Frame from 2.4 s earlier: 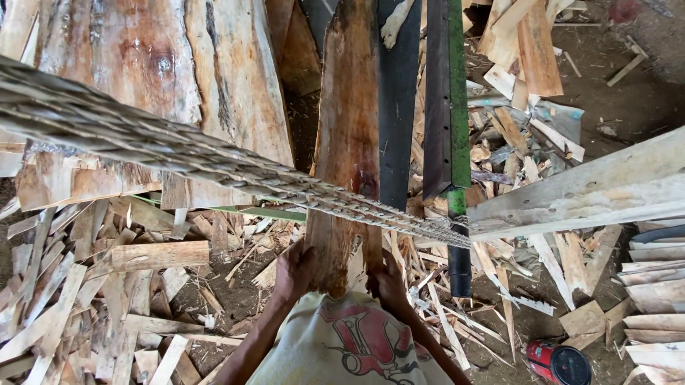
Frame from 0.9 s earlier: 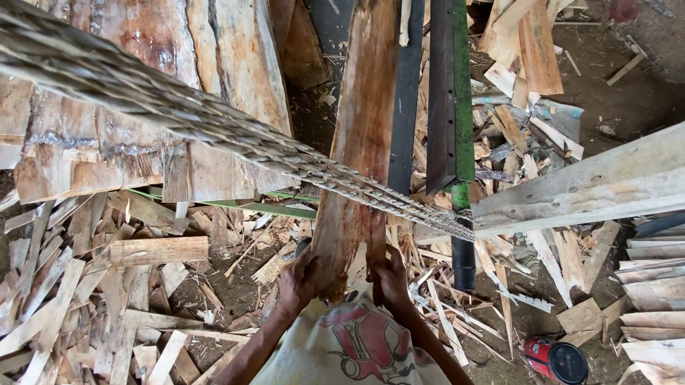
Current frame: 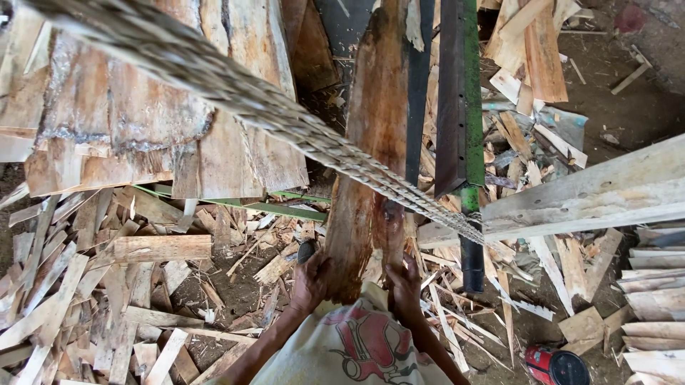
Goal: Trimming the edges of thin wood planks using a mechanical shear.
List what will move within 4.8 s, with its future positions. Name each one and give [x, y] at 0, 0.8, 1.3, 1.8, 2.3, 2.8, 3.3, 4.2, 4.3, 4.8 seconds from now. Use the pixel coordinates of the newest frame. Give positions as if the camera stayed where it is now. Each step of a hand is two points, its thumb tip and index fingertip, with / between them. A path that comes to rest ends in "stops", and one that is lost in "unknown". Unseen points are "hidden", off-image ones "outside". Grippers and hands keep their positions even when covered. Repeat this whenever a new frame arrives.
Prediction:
thin brown wood plank with a dark knot: [375, 144] [375, 131] [375, 118] [391, 125] [399, 128] [395, 107] [397, 97] [398, 97] [399, 102] [387, 111]
green shear blade lever with black handle: [463, 118] [463, 118] [463, 118] [463, 118] [463, 118] [470, 102] [447, 105] [445, 110] [452, 109] [468, 105]
left hand: [328, 261]/[326, 246] [329, 241]/[329, 240] [346, 230]/[342, 213] [337, 195]/[347, 203] [352, 184]/[353, 189] [370, 154]/[367, 157] [375, 142]/[369, 147] [376, 146]/[373, 148] [376, 147]/[375, 149] [368, 153]/[358, 152]
right hand: [388, 267]/[396, 252] [386, 249]/[395, 236] [371, 227]/[384, 200] [342, 234]/[342, 212] [438, 249]/[436, 240] [452, 231]/[465, 210] [433, 236]/[444, 225] [423, 244]/[430, 238] [431, 242]/[436, 240] [448, 231]/[434, 221]

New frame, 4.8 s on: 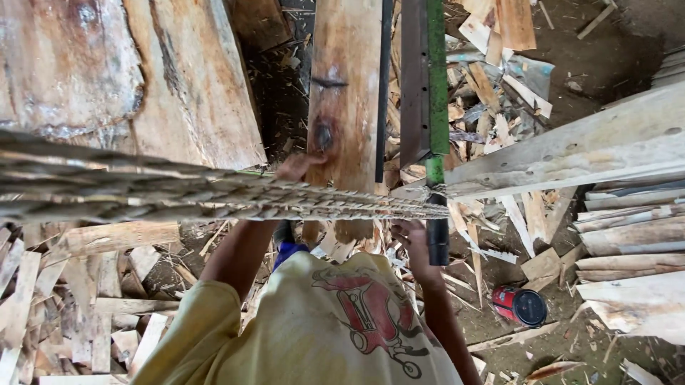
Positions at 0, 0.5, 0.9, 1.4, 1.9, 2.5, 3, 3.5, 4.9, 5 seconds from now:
thin brown wood plank with a dark knot: [346, 96] [351, 109] [316, 97] [271, 63] [206, 68] [197, 99] [199, 100] [204, 110] [188, 100] [192, 104]
green shear blade lever with black handle: [429, 91] [429, 91] [429, 91] [429, 91] [429, 91] [415, 106] [409, 112] [431, 113] [406, 109] [407, 110]
left hand: [328, 144]/[318, 143] [343, 142]/[322, 131] [335, 108]/[335, 101] [283, 94]/[269, 83] [249, 118]/[242, 104] [267, 132]/[253, 120] [289, 136]/[277, 127] [286, 134]/[281, 127] [279, 132]/[271, 121] [287, 135]/[278, 124]
right hand: [413, 229]/[399, 217] [373, 234]/[377, 231] [357, 251]/[358, 231] [380, 263]/[378, 235] [416, 275]/[424, 254] [421, 250]/[423, 215] [400, 235]/[415, 221] [434, 235]/[445, 205] [397, 234]/[416, 210] [397, 233]/[416, 210]

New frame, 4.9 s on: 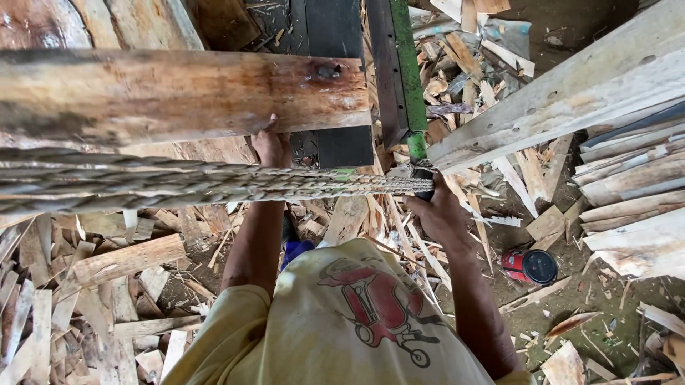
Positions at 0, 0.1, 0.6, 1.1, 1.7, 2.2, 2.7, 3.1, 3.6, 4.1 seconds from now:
thin brown wood plank with a dark knot: [180, 96] [183, 101] [194, 100] [195, 96] [198, 87] [302, 88] [297, 89] [245, 65] [230, 97] [230, 97]
green shear blade lever with black handle: [401, 70] [403, 71] [407, 70] [409, 69] [405, 64] stops
left hand: [274, 118]/[265, 108] [283, 121]/[273, 111] [284, 120]/[278, 114] [277, 117]/[276, 113] [288, 122]/[283, 116] [294, 140]/[292, 132] [279, 127]/[276, 116] [171, 114]/[188, 113] [273, 145]/[290, 145] [271, 115]/[288, 120]

